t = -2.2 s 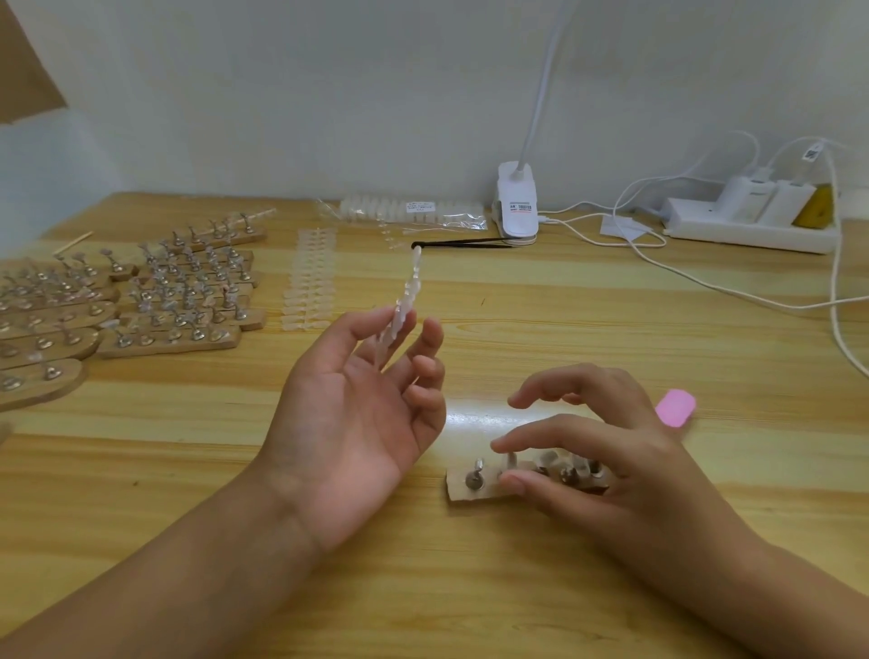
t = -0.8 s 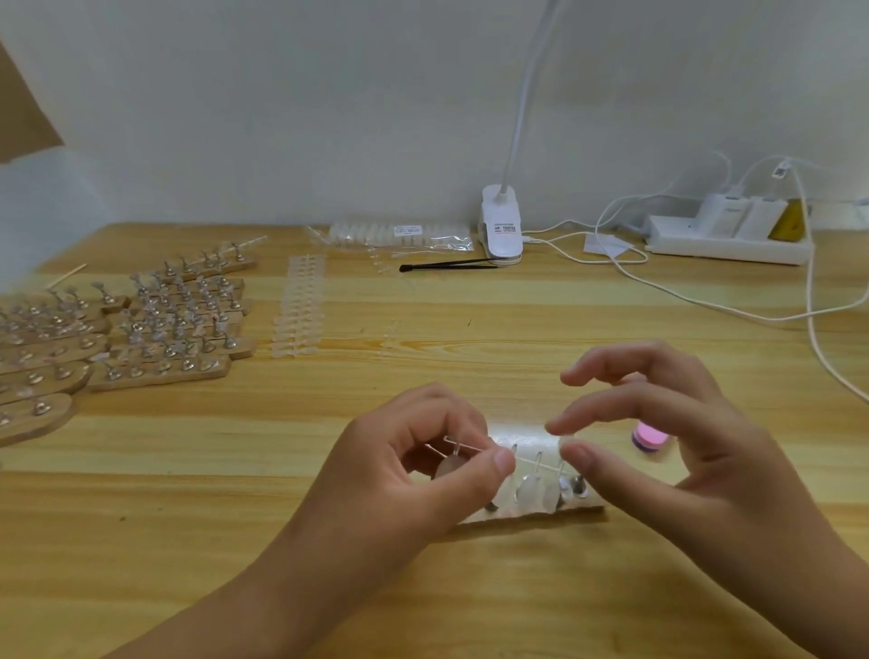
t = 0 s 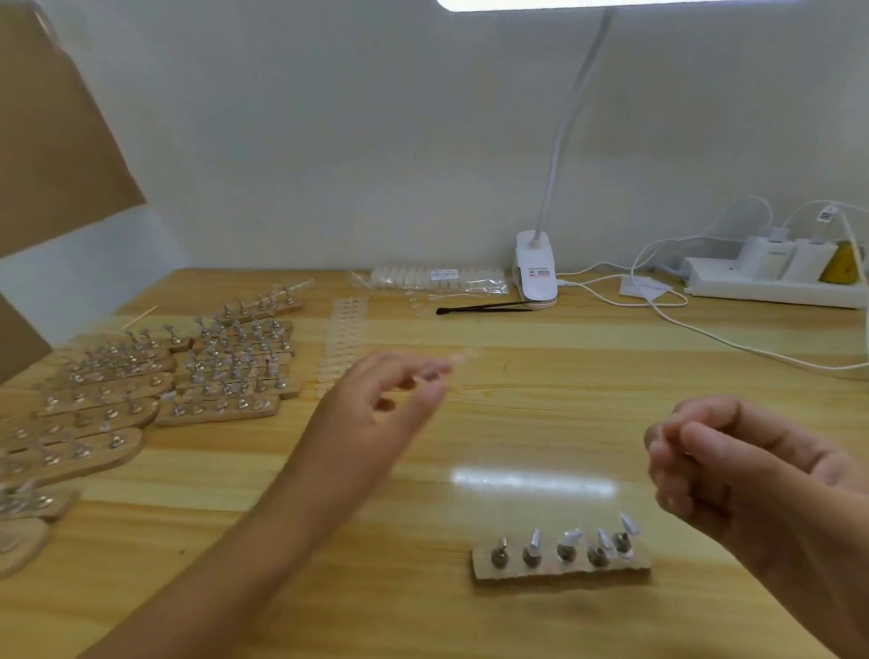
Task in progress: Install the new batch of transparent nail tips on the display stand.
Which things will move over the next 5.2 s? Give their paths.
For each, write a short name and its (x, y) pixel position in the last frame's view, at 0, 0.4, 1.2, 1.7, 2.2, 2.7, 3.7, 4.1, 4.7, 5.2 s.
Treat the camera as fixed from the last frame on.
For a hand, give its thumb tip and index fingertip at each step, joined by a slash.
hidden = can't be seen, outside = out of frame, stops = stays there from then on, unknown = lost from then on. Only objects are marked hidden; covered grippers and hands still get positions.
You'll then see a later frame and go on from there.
strip of clear nail tips: (445, 364) (384, 350) (406, 394) stops
cardboard nail display stand: (561, 560) (561, 560) (561, 560) (561, 560) (561, 560) (561, 560) (561, 560) (561, 560) (582, 587) (621, 638)
single clear nail tip: hidden hidden hidden hidden (571, 507) (534, 480) (501, 544) (500, 546) (523, 583) outside
left hand: (460, 385)/(465, 367) (385, 356)/(394, 333) (370, 390)/(410, 367) (380, 387)/(404, 374) (553, 492)/(563, 496) (532, 494)/(526, 507) (512, 573)/(511, 542) (512, 565)/(506, 545) (538, 626)/(531, 576) (637, 561)/(634, 527)
right hand: (744, 497)/(671, 455) (698, 521)/(629, 464) (658, 524)/(609, 473) (631, 571)/(580, 476) (567, 535)/(559, 473) (541, 505)/(522, 454) (505, 560)/(501, 536) (500, 556)/(500, 540) (727, 589)/(664, 515) (729, 388)/(710, 375)

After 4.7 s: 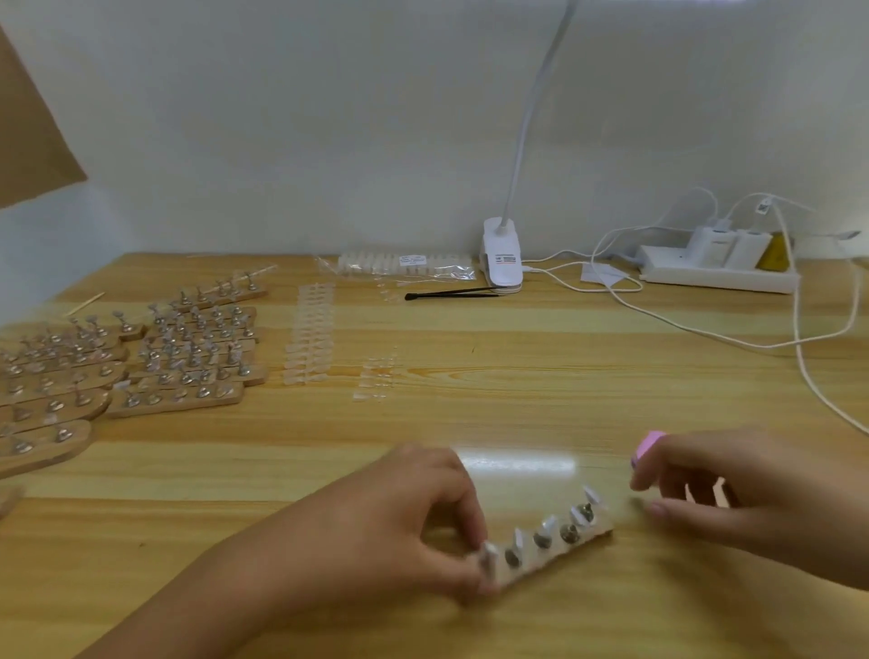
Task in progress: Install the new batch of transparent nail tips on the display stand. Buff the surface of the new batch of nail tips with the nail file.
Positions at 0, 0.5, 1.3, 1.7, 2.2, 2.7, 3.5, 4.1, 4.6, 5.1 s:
cardboard nail display stand: (543, 549) (591, 596) (605, 532) stops
pink and purple nail buffer: (648, 447) (648, 447) (657, 378) (656, 392) (633, 410) (607, 437) (620, 391) (638, 372) (594, 446) (621, 399)
metal holder with nail tip: (588, 508) (580, 515) (591, 476) (565, 421) (568, 405) (575, 419) (582, 430) stops
single clear nail tip: (489, 550) (559, 648) hidden hidden hidden hidden hidden hidden hidden hidden
left hand: (502, 588)/(496, 543) (592, 523)/(590, 493) (614, 498)/(603, 459) (586, 436)/(581, 427) (574, 418)/(577, 382) (589, 437)/(594, 410) (584, 432)/(590, 419) (588, 427)/(592, 427) (580, 423)/(592, 426) (580, 430)/(593, 430)
right hand: (669, 540)/(617, 481) (674, 364)/(659, 352) (698, 380)/(617, 359) (662, 423)/(623, 359) (631, 454)/(639, 342) (606, 473)/(598, 393) (621, 435)/(621, 375) (636, 410)/(639, 350) (586, 470)/(592, 416) (613, 432)/(617, 382)

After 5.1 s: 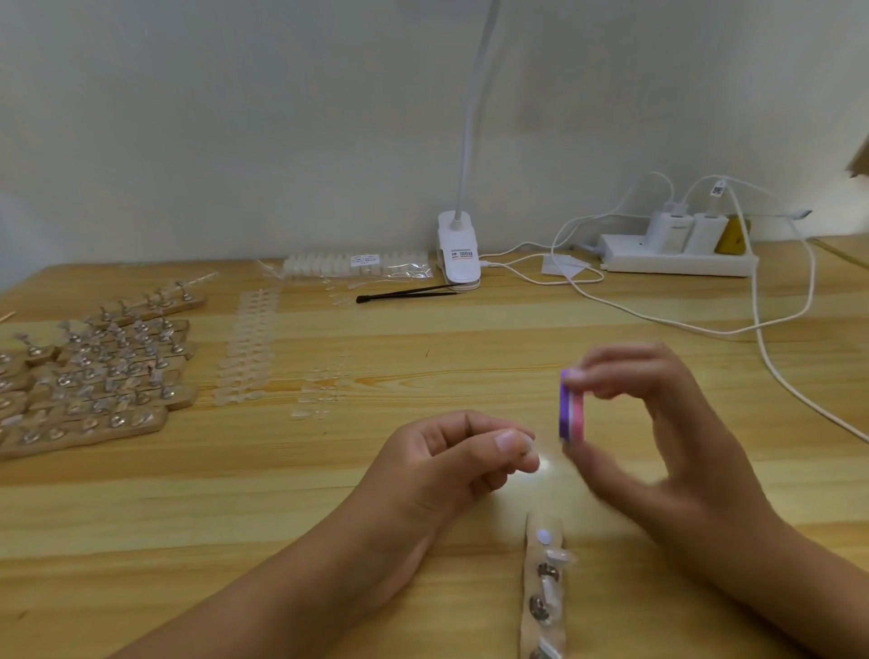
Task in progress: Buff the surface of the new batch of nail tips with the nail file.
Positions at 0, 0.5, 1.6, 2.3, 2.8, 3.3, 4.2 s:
pink and purple nail buffer: (572, 405) (555, 402) (546, 417) (569, 396) (559, 386) (533, 447) (569, 386)
metal holder with nail tip: (528, 443) (531, 463) (524, 454) (521, 443) (530, 459) (526, 450) (521, 435)
left hand: (523, 446)/(542, 442) (529, 461)/(547, 458) (527, 456)/(541, 463) (516, 441)/(535, 453) (519, 451)/(538, 460) (515, 433)/(531, 452) (512, 425)/(534, 433)
right hand: (563, 443)/(565, 386) (551, 443)/(556, 388) (542, 452)/(551, 396) (554, 426)/(566, 373) (555, 415)/(560, 368) (527, 465)/(535, 403) (557, 420)/(565, 365)

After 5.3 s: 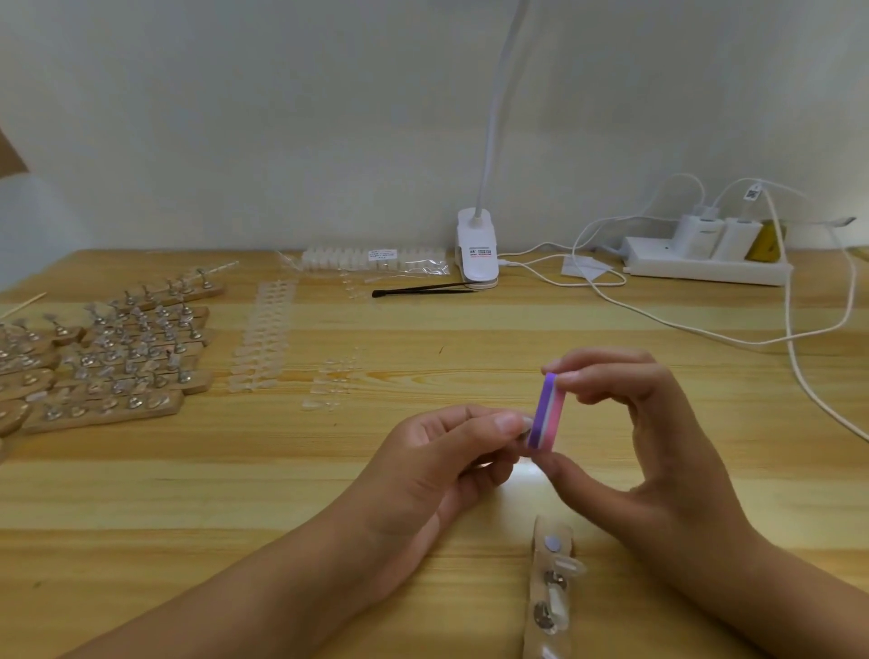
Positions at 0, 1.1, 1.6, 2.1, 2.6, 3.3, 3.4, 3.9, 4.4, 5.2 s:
pink and purple nail buffer: (546, 413) (541, 421) (545, 414) (540, 414) (549, 422) (550, 405) (546, 432) (549, 457) (548, 467) (550, 441)
metal holder with nail tip: (525, 427) (520, 432) (525, 427) (532, 434) (539, 440) (532, 432) (523, 431) (524, 435) stops
right hand: (541, 458)/(565, 387) (530, 465)/(556, 406) (534, 465)/(559, 402) (559, 447)/(530, 378) (576, 444)/(526, 378) (549, 438)/(541, 373) (541, 459)/(538, 402) (539, 472)/(544, 419) (542, 489)/(550, 431) (551, 471)/(540, 420)

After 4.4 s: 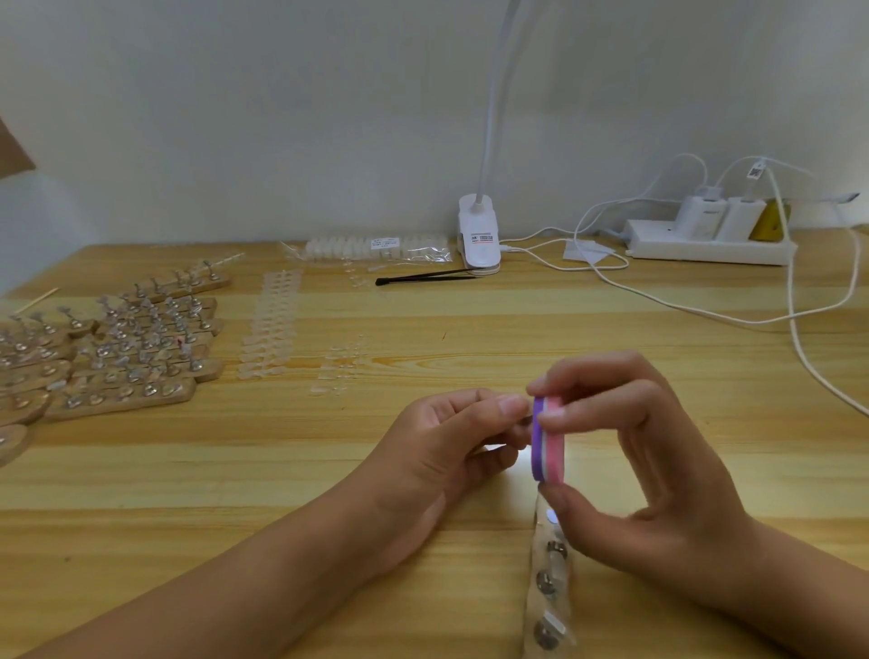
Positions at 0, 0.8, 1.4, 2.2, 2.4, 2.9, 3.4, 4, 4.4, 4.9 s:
pink and purple nail buffer: (547, 440) (549, 415) (536, 398) (532, 381) (541, 383) (549, 389) (540, 410) (561, 398) (534, 446) (545, 389)
metal holder with nail tip: (527, 417) (526, 415) (545, 421) (526, 404) (535, 407) (530, 404) (517, 415) (539, 422) (532, 411) (524, 398)
left hand: (524, 401)/(539, 419) (517, 401)/(538, 416) (532, 410)/(558, 412) (530, 387)/(549, 395) (530, 392)/(553, 403) (526, 385)/(547, 402) (518, 399)/(540, 408) (527, 413)/(543, 422) (524, 398)/(536, 413) (515, 382)/(540, 397)
right hand: (542, 461)/(549, 406) (551, 444)/(539, 395) (568, 411)/(518, 370) (557, 400)/(530, 358) (564, 405)/(532, 353) (560, 411)/(541, 363) (532, 439)/(533, 404) (546, 434)/(557, 404) (528, 473)/(547, 433) (561, 423)/(563, 374)

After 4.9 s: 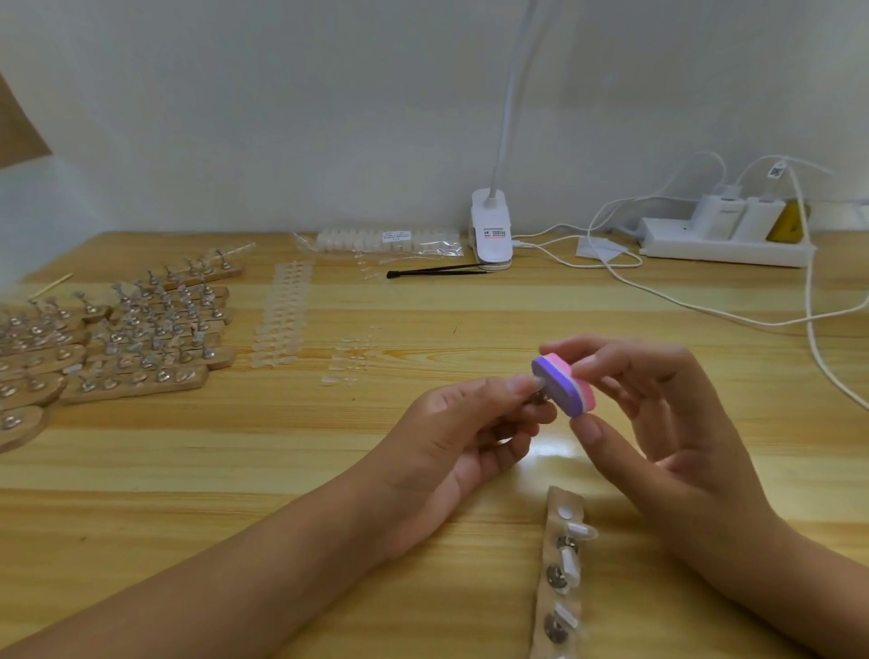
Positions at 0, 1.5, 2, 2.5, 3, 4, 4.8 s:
pink and purple nail buffer: (562, 385) (577, 400) (572, 405) (564, 426) (595, 365) (576, 383) (576, 370)
metal holder with nail tip: (539, 393) (545, 397) (546, 400) (544, 396) (542, 393) (553, 401) (557, 399)
left hand: (531, 376)/(555, 393) (541, 392)/(565, 406) (539, 391)/(561, 403) (539, 393)/(556, 406) (543, 378)/(563, 393) (552, 398)/(573, 398) (553, 382)/(589, 402)
right hand: (577, 419)/(581, 369) (580, 422)/(583, 380) (569, 429)/(576, 389) (558, 442)/(564, 399) (584, 398)/(609, 359) (561, 415)/(581, 383) (574, 407)/(582, 366)

